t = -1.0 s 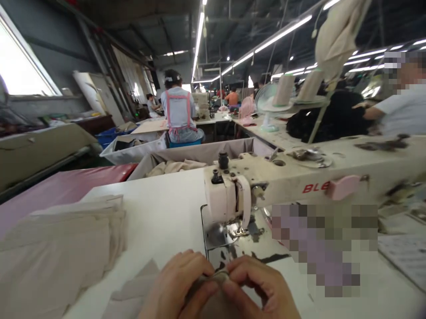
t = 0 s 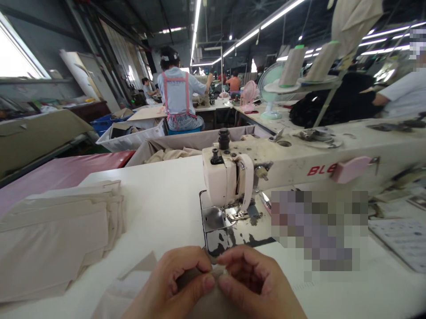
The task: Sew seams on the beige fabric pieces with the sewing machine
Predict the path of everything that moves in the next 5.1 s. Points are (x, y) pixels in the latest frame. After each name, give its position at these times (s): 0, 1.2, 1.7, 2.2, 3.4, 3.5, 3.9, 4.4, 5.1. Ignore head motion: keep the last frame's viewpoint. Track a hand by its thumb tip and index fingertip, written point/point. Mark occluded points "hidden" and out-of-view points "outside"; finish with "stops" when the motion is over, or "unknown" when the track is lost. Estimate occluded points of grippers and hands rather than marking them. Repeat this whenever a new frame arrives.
beige fabric piece: (183, 294) (192, 259) (193, 249) (193, 248) (184, 254) (184, 254) (185, 253) (185, 253) (177, 245)
left hand: (211, 274)/(206, 286) (221, 222)/(222, 222) unknown
right hand: (219, 284)/(223, 275) (232, 230)/(226, 234) (231, 225)/(220, 223) (231, 225)/(221, 225) (233, 252)/(230, 267) (234, 253)/(231, 268) (236, 259)/(240, 275) (249, 269)/(234, 263) (235, 251)/(227, 255)

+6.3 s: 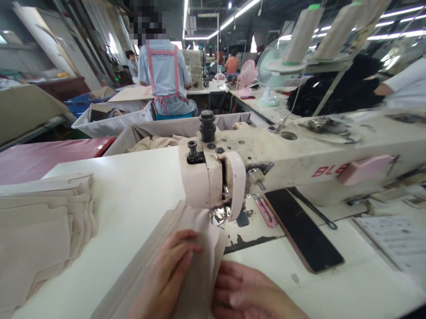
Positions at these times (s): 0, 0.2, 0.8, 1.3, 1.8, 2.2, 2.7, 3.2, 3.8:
beige fabric piece: (176, 270) (170, 267) (167, 262) (169, 259) (176, 261) (176, 262) (179, 262) (181, 263) (182, 267)
left hand: (188, 248)/(202, 245) (206, 275)/(220, 254) (212, 275)/(226, 248) (197, 268)/(210, 242) (213, 230)/(223, 230) (214, 232)/(222, 231) (213, 228)/(217, 231) (219, 228)/(221, 232) (217, 227)/(217, 231)
right hand: (233, 309)/(213, 267) (229, 286)/(217, 246) unknown

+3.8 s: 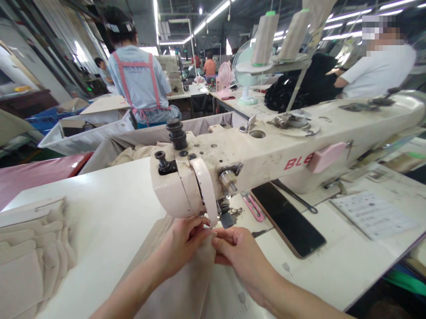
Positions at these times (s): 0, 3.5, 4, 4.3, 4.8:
beige fabric piece: (174, 282) hidden (171, 280) (172, 254) (165, 228)

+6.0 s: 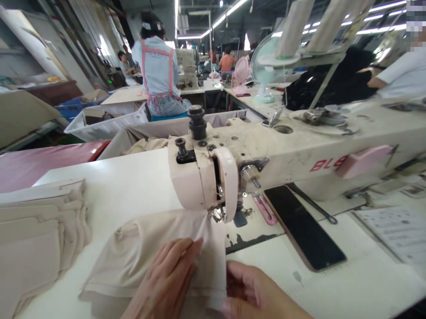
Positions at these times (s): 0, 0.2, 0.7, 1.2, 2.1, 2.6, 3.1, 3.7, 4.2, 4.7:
left hand: (189, 267)/(201, 244) (191, 276)/(210, 249) (215, 229)/(223, 227) (211, 230)/(218, 224) (209, 231)/(217, 224) (209, 230)/(217, 227) (214, 250)/(230, 242) (213, 245)/(227, 243) (213, 228)/(212, 233) (208, 224)/(205, 233)
right hand: (222, 313)/(205, 282) (213, 265)/(208, 248) (211, 242)/(222, 246) (222, 236)/(213, 239) (213, 235)/(209, 240) (211, 241)/(210, 241) (218, 230)/(215, 247) (213, 244)/(213, 242) (216, 239)/(214, 245) (224, 257)/(211, 233)

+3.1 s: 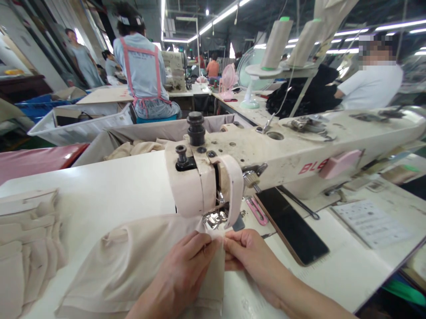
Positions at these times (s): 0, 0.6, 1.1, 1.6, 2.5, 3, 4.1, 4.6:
beige fabric piece: (145, 266) (147, 266) (146, 267) (145, 271) (146, 261) (141, 256) (142, 249) (140, 243)
left hand: (212, 257)/(227, 246) (210, 251)/(224, 247) (209, 234)/(208, 239) (203, 229)/(201, 239) unknown
right hand: (216, 236)/(212, 253) (211, 250)/(210, 249) (213, 244)/(211, 250) (221, 263)/(206, 238) (222, 251)/(204, 232) (219, 252)/(205, 239) (229, 267)/(204, 247) (229, 259)/(206, 233)

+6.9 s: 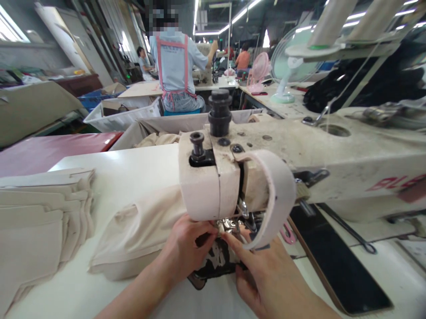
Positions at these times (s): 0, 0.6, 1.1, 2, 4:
beige fabric piece: (150, 232) (150, 231) (149, 232) (147, 223) (159, 277)
left hand: (213, 233)/(217, 240) (213, 232)/(217, 241) (212, 231)/(216, 236) (211, 216)/(212, 217) (178, 297)/(184, 295)
right hand: (248, 269)/(228, 251) (250, 262)/(225, 237) (248, 258)/(221, 235) (248, 257)/(228, 242) outside/(174, 317)

